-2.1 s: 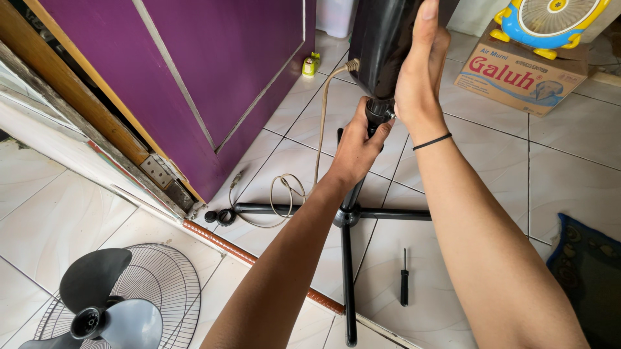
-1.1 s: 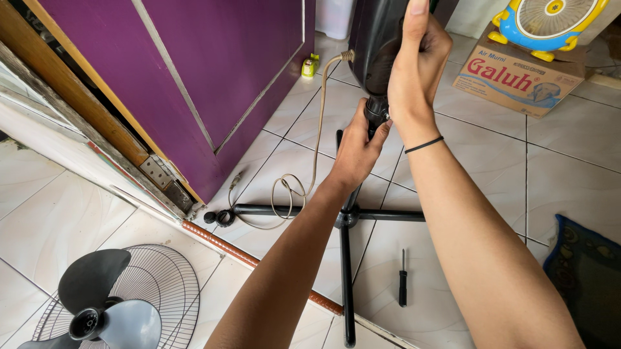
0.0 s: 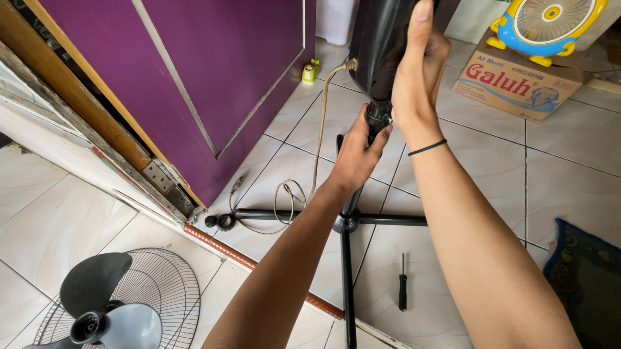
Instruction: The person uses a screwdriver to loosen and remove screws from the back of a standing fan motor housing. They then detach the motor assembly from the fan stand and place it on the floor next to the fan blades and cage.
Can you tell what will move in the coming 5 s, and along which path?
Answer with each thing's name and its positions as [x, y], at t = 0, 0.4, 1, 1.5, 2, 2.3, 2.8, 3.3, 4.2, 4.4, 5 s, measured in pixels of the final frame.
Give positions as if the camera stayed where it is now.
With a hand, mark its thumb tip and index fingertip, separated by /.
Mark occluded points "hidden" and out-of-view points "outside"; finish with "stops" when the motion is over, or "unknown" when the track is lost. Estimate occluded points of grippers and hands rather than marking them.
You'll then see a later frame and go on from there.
black fan motor assembly: [378, 44] [377, 40] [380, 40] [385, 37] [390, 32] [387, 33] [393, 34] [398, 38] [400, 38] [398, 37] [432, 29]
left hand: [391, 128]/[382, 116] [389, 129]/[380, 112] [396, 128]/[380, 101] [398, 122]/[383, 78] [396, 133]/[389, 103] [396, 133]/[392, 107] [389, 129]/[387, 111] [390, 133]/[379, 91] [398, 128]/[375, 83] [392, 124]/[368, 79] [401, 123]/[387, 99]
right hand: [426, 10]/[417, 55] [415, 2]/[406, 46] [424, 8]/[419, 52] [411, 16]/[406, 10] [338, 84]/[437, 5] [345, 79]/[428, 11] [353, 80]/[430, 9] [355, 73]/[440, 7] [364, 80]/[440, 1] [356, 72]/[443, 4] [389, 62]/[483, 5]

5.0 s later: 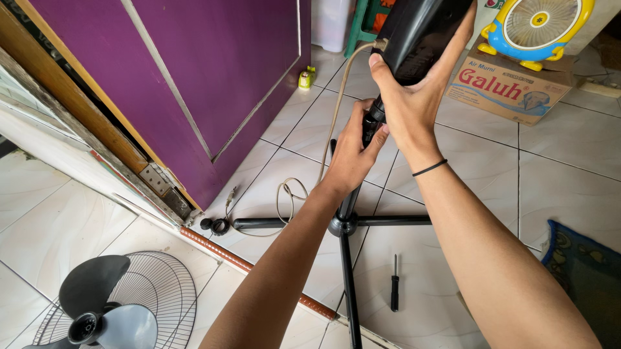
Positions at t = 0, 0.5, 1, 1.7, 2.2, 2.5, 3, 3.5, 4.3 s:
black fan motor assembly: [417, 37] [408, 38] [408, 37] [381, 49] [371, 58] [363, 72] [361, 79] [382, 75] [373, 72]
beige power cord: [293, 190] [293, 190] [293, 190] [293, 190] [293, 190] [293, 190] [297, 222] [261, 206] [237, 179]
left hand: [390, 126]/[377, 103] [363, 124]/[361, 75] [362, 96]/[342, 77] outside [266, 45]/[277, 32] [275, 185]/[279, 203] [289, 186]/[297, 206] [268, 143]/[273, 159] [272, 25]/[289, 39]
right hand: [377, 67]/[464, 14] [364, 71]/[448, 10] [365, 74]/[455, 4] [338, 104]/[413, 26] [333, 111]/[409, 43] [327, 122]/[401, 52] [327, 134]/[397, 59] [338, 126]/[425, 56] [328, 134]/[416, 53]

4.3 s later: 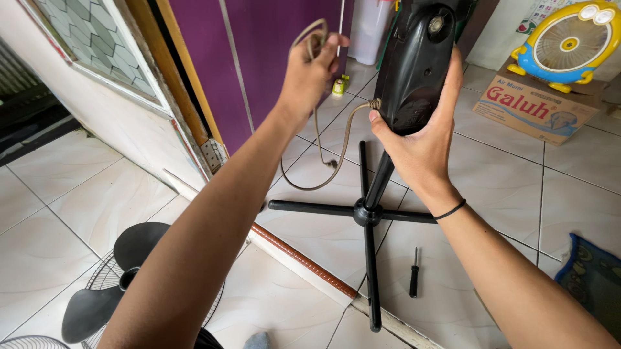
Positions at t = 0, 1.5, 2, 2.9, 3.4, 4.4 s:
black fan motor assembly: [414, 66] [295, 120] [296, 141] [233, 163] [225, 186] [229, 187]
beige power cord: [315, 131] [215, 291] [140, 315] outside outside [65, 238]
left hand: [338, 31]/[346, 43] [317, 166]/[304, 138] [296, 202]/[286, 142] [213, 206]/[213, 165] [229, 267]/[230, 254] [205, 300]/[227, 276]
right hand: [373, 114]/[449, 52] [293, 194]/[310, 156] [275, 216]/[282, 188] [216, 227]/[216, 203] [210, 245]/[217, 234] [216, 243]/[223, 231]

